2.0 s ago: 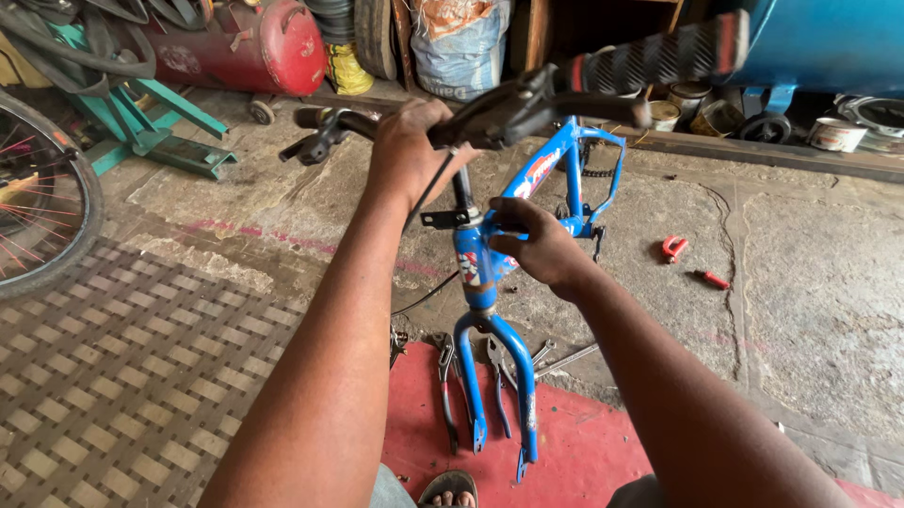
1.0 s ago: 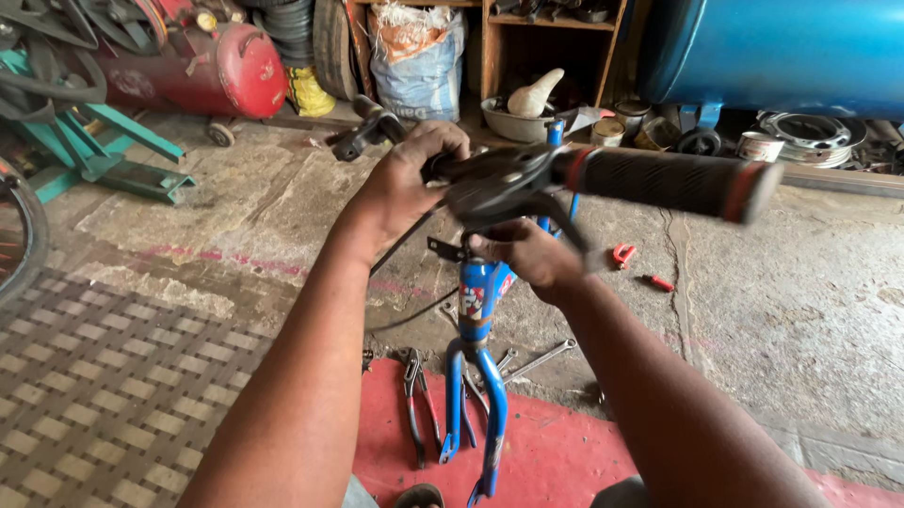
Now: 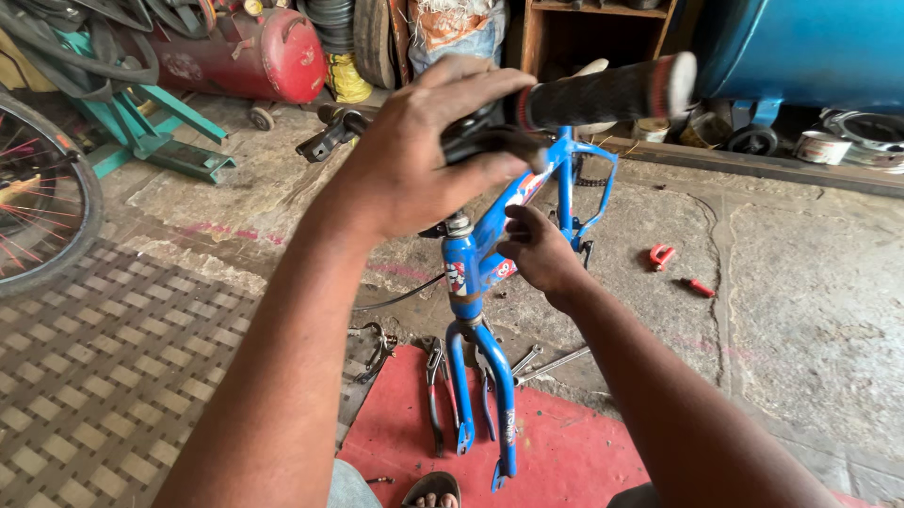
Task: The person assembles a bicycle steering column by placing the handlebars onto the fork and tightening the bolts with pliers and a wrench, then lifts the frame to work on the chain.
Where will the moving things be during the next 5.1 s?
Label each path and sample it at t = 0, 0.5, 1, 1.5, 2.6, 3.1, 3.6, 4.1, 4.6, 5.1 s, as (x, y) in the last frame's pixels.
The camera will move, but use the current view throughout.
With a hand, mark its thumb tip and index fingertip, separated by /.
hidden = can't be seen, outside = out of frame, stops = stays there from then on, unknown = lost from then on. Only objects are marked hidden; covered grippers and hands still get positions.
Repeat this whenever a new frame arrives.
blue bicycle frame with fork and handlebars: (463, 265) (503, 298) (491, 240) (521, 199) (504, 107) (524, 98) (534, 102) (536, 102) (535, 107) (495, 112)
left hand: (517, 169)/(525, 78) (537, 233)/(577, 164) (377, 89)/outside (461, 263)/(461, 259) (420, 156)/(456, 186) (441, 160)/(475, 182) (446, 168)/(483, 188) (448, 167)/(488, 184) (449, 163)/(480, 177) (417, 151)/(450, 176)
right hand: (498, 246)/(507, 212) (526, 189)/(525, 176) (561, 184)/(593, 219) (604, 155)/(594, 174) (590, 89)/(586, 53) (600, 44)/(600, 4) (623, 33)/(612, 0) (623, 22)/outside (617, 34)/outside (471, 324)/(482, 317)

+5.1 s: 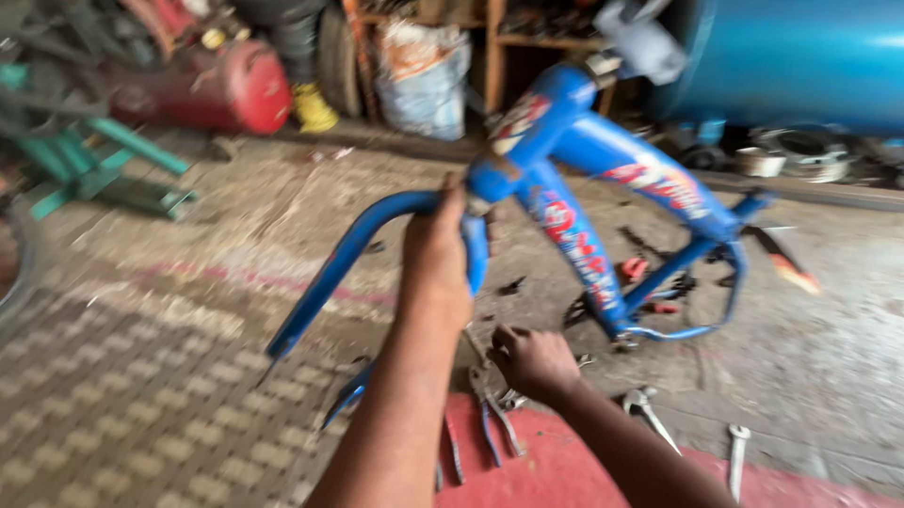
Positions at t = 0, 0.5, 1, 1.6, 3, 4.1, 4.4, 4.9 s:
blue bicycle frame with fork and handlebars: (534, 130) (518, 128) (519, 126) (562, 107) (561, 111) (561, 120) (564, 114) (561, 112)
red-handled groove-joint pliers: (451, 449) (463, 405) (473, 368) (608, 205) (595, 179) (429, 188) (410, 160) (359, 189)
left hand: (451, 173)/(484, 198) (436, 191)/(456, 198) (482, 205)/(468, 181) (479, 179)/(474, 171) (510, 187)/(487, 157) (490, 187)/(487, 173) (491, 192)/(489, 165) (490, 193)/(487, 161)
right hand: (490, 351)/(500, 342) (453, 406)/(452, 385) (548, 393)/(521, 353) (548, 301)/(578, 219) (652, 225)/(637, 220) (577, 210)/(583, 174) (560, 193)/(565, 169) (570, 214)/(573, 190)

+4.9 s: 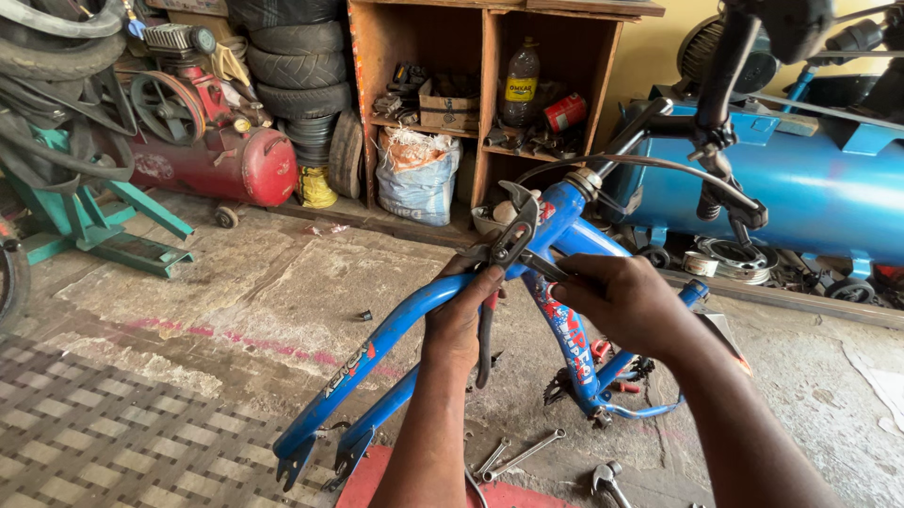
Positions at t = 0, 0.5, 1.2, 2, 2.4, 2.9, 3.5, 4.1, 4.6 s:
blue bicycle frame with fork and handlebars: (551, 219) (554, 217) (540, 223) (511, 246) (511, 249) (509, 248) (504, 252) (508, 253) (491, 266)
red-handled groove-joint pliers: (511, 260) (514, 254) (511, 279) (651, 261) (582, 273) (569, 299) (636, 278) (599, 249) (616, 283)
left hand: (499, 271)/(496, 248) (499, 269)/(495, 253) (453, 251)/(476, 257) (429, 254)/(465, 287) (432, 253)/(466, 284) (429, 258)/(461, 289) (434, 258)/(464, 290) (431, 260)/(468, 299) (421, 270)/(461, 309)
right hand: (558, 290)/(559, 273) (558, 290)/(559, 282) (509, 338)/(512, 337) (668, 314)/(665, 307) (573, 338)/(579, 328) (518, 371)/(525, 355) (639, 342)/(654, 326) (607, 294)/(637, 299) (626, 323)/(622, 328)

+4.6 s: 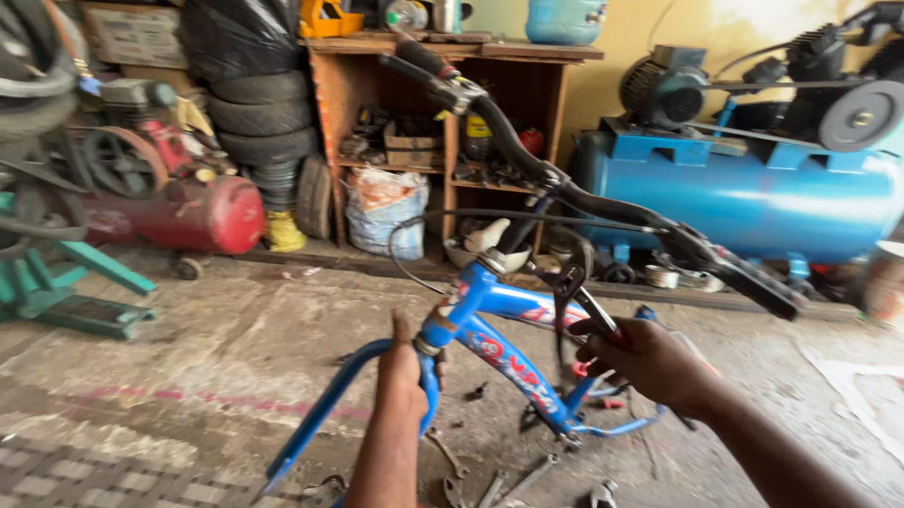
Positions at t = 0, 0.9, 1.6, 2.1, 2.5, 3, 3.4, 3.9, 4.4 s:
blue bicycle frame with fork and handlebars: (463, 301) (520, 260) (516, 259) (514, 267) (512, 268) (481, 282) (480, 281) (474, 290) (458, 311)
red-handled groove-joint pliers: (581, 308) (482, 293) (479, 304) (479, 310) (476, 317) (586, 315) (577, 278) (561, 280) (557, 296)
left hand: (395, 310)/(437, 345) (476, 310)/(472, 300) (478, 315)/(468, 300) (473, 322)/(462, 306) (474, 320)/(463, 306) (422, 297)/(448, 308) (423, 298)/(446, 312) (411, 305)/(452, 347) (439, 382)/(409, 367)
right hand: (593, 345)/(591, 349) (501, 306)/(492, 323) (510, 322)/(523, 349) (548, 358)/(541, 345) (475, 381)/(477, 369) (595, 365)/(576, 348) (587, 315)/(587, 296) (573, 312)/(601, 313) (559, 324)/(591, 331)

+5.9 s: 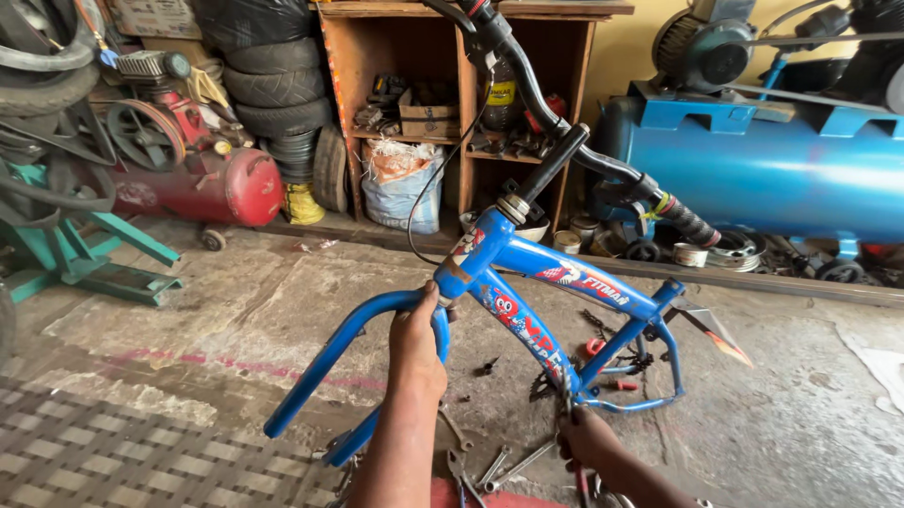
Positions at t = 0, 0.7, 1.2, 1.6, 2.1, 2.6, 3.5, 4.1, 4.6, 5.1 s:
blue bicycle frame with fork and handlebars: (476, 254) (485, 249) (490, 257) (493, 254) (495, 250) (496, 251) (479, 256) (475, 251) (481, 250) (474, 257)
red-handled groove-joint pliers: (571, 426) (507, 467) stops
left hand: (430, 286)/(442, 292) (421, 276)/(446, 290) (427, 287)/(453, 302) (437, 290)/(448, 292) (445, 285)/(464, 299) (442, 285)/(463, 298) (424, 288)/(447, 297) (424, 288)/(439, 294) (426, 286)/(443, 293) (419, 288)/(439, 301)
right hand: (560, 421)/(560, 430) (513, 187)/(521, 204) (530, 190)/(526, 189) (529, 186)/(534, 202) (537, 186)/(543, 208) (537, 182)/(534, 201) (543, 212)/(549, 199) (528, 205)/(521, 198) (534, 205)/(530, 196) (531, 229)/(528, 208)

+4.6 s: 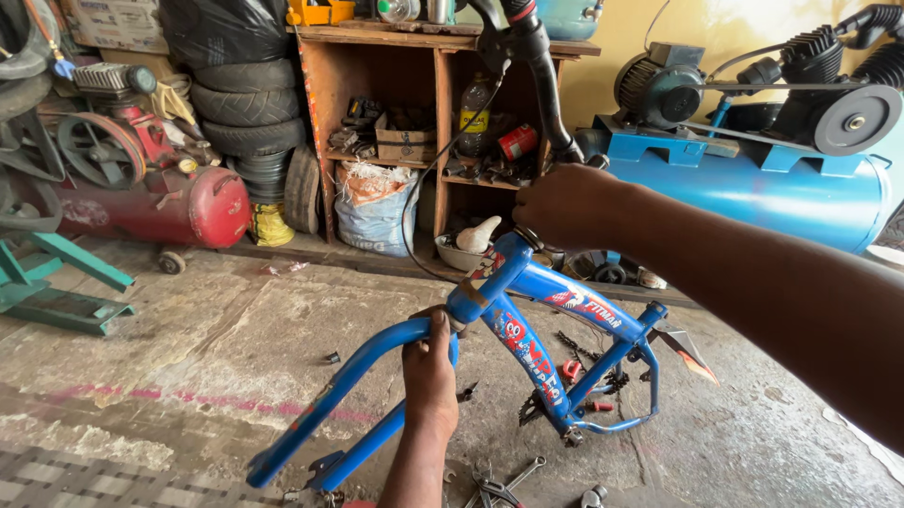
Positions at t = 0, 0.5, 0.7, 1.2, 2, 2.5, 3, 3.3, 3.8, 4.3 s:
blue bicycle frame with fork and handlebars: (492, 275) (484, 282) (491, 273) (485, 283) (490, 265) (500, 260) (493, 282) (502, 281) (517, 273) (518, 271)
red-handled groove-joint pliers: (494, 495) (494, 495) (494, 495) (494, 495) outside (502, 490) (507, 300) (515, 278) (530, 275) (529, 280)
left hand: (437, 314)/(452, 320) (426, 315)/(445, 327) (440, 318)/(447, 315) (430, 314)/(450, 325) (436, 308)/(433, 305) (459, 305)/(439, 282) (452, 309)/(425, 297) (508, 319)/(498, 308) (527, 323)/(509, 312) (523, 327)/(504, 314)
right hand: (545, 229)/(539, 220) (545, 253)/(539, 231) (551, 239)/(545, 229) (539, 257)/(515, 220) outside/(519, 494) (516, 480)/(519, 468) (523, 332)/(513, 317) (531, 302)/(520, 286) (572, 289)/(577, 304) (543, 315)/(546, 339)

